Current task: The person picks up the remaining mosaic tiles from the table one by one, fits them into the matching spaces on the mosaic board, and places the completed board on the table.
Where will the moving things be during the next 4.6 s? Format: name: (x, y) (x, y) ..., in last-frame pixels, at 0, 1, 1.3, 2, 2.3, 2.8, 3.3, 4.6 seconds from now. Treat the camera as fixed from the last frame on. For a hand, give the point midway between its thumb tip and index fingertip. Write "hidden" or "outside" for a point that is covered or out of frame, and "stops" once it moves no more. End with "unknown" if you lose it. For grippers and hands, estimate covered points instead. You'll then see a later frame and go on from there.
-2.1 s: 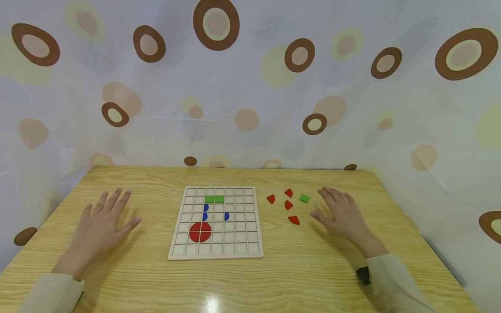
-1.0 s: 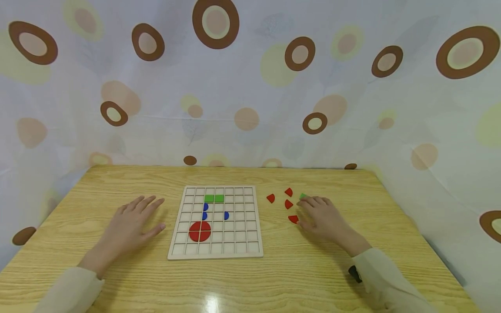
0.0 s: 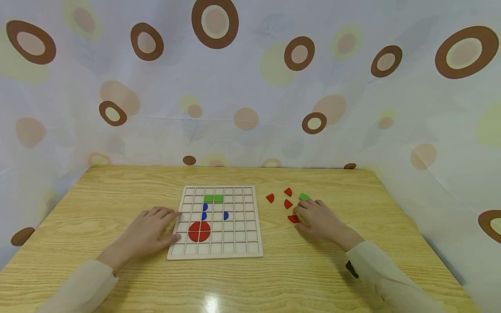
red quarter-circle tile: (294, 218) (293, 218) (293, 217) (288, 213) (279, 213) (262, 217) (247, 222) (218, 235)
right hand: (299, 218) (299, 219) (299, 218) (293, 213) (285, 214) (269, 216) (255, 221) (226, 233)

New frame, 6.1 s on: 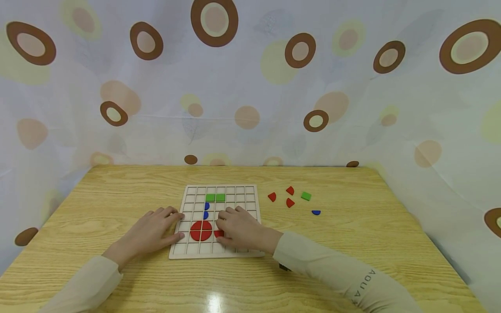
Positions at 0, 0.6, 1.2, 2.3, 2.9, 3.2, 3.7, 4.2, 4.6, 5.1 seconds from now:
right hand: (227, 232) (230, 224) (248, 212) (279, 194) stops

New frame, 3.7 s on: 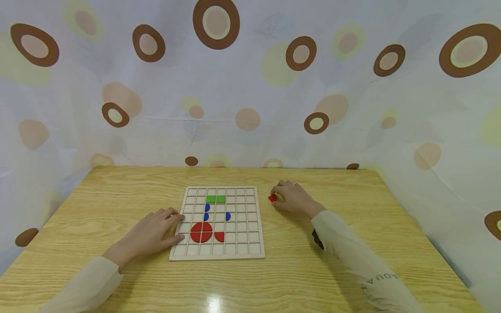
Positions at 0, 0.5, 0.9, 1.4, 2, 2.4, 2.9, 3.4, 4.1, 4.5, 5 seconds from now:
red quarter-circle tile: (272, 198) (273, 198) (273, 198) (273, 198) (271, 196) (267, 198) (256, 206) (245, 216) (234, 226) stops
right hand: (277, 198) (278, 198) (278, 198) (278, 198) (276, 196) (272, 198) (262, 205) (251, 215) (239, 223) (237, 225) (236, 225)

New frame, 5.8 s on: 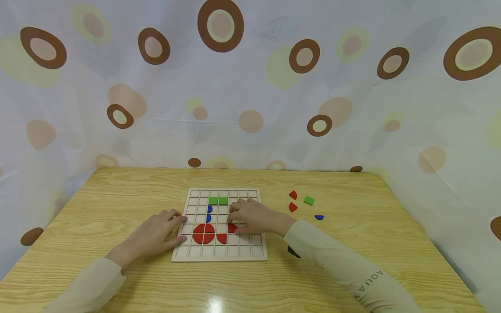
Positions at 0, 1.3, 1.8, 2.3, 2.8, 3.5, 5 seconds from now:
right hand: (237, 226) (242, 226) (241, 222) (242, 221) (253, 214) (277, 210) (298, 210)

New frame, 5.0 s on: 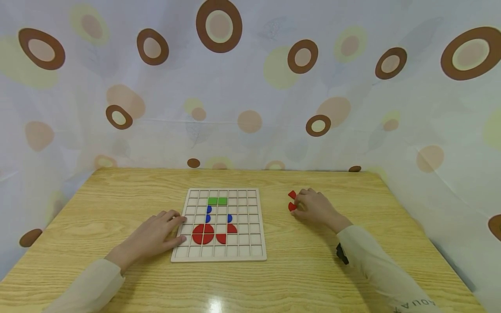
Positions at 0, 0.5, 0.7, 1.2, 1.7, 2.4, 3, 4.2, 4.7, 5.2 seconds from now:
red quarter-circle tile: (292, 207) (291, 207) (291, 207) (291, 207) (292, 208) (292, 207) (287, 205) (249, 217) (236, 221) (226, 225)
right hand: (297, 210) (298, 208) (296, 206) (295, 206) (296, 208) (297, 207) (292, 205) (254, 215) (242, 219) (233, 222)

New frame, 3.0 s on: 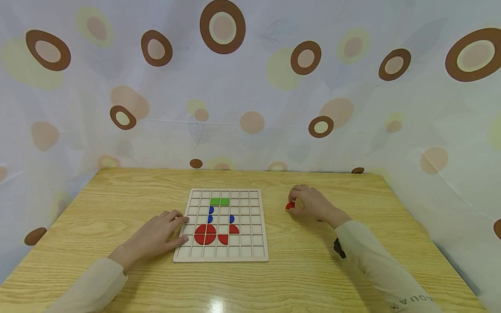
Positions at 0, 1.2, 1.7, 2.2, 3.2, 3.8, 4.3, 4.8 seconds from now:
red quarter-circle tile: (290, 206) (251, 218) (238, 222) (229, 225) (224, 227) stops
right hand: (294, 206) (256, 216) (244, 220) (235, 223) (230, 225) stops

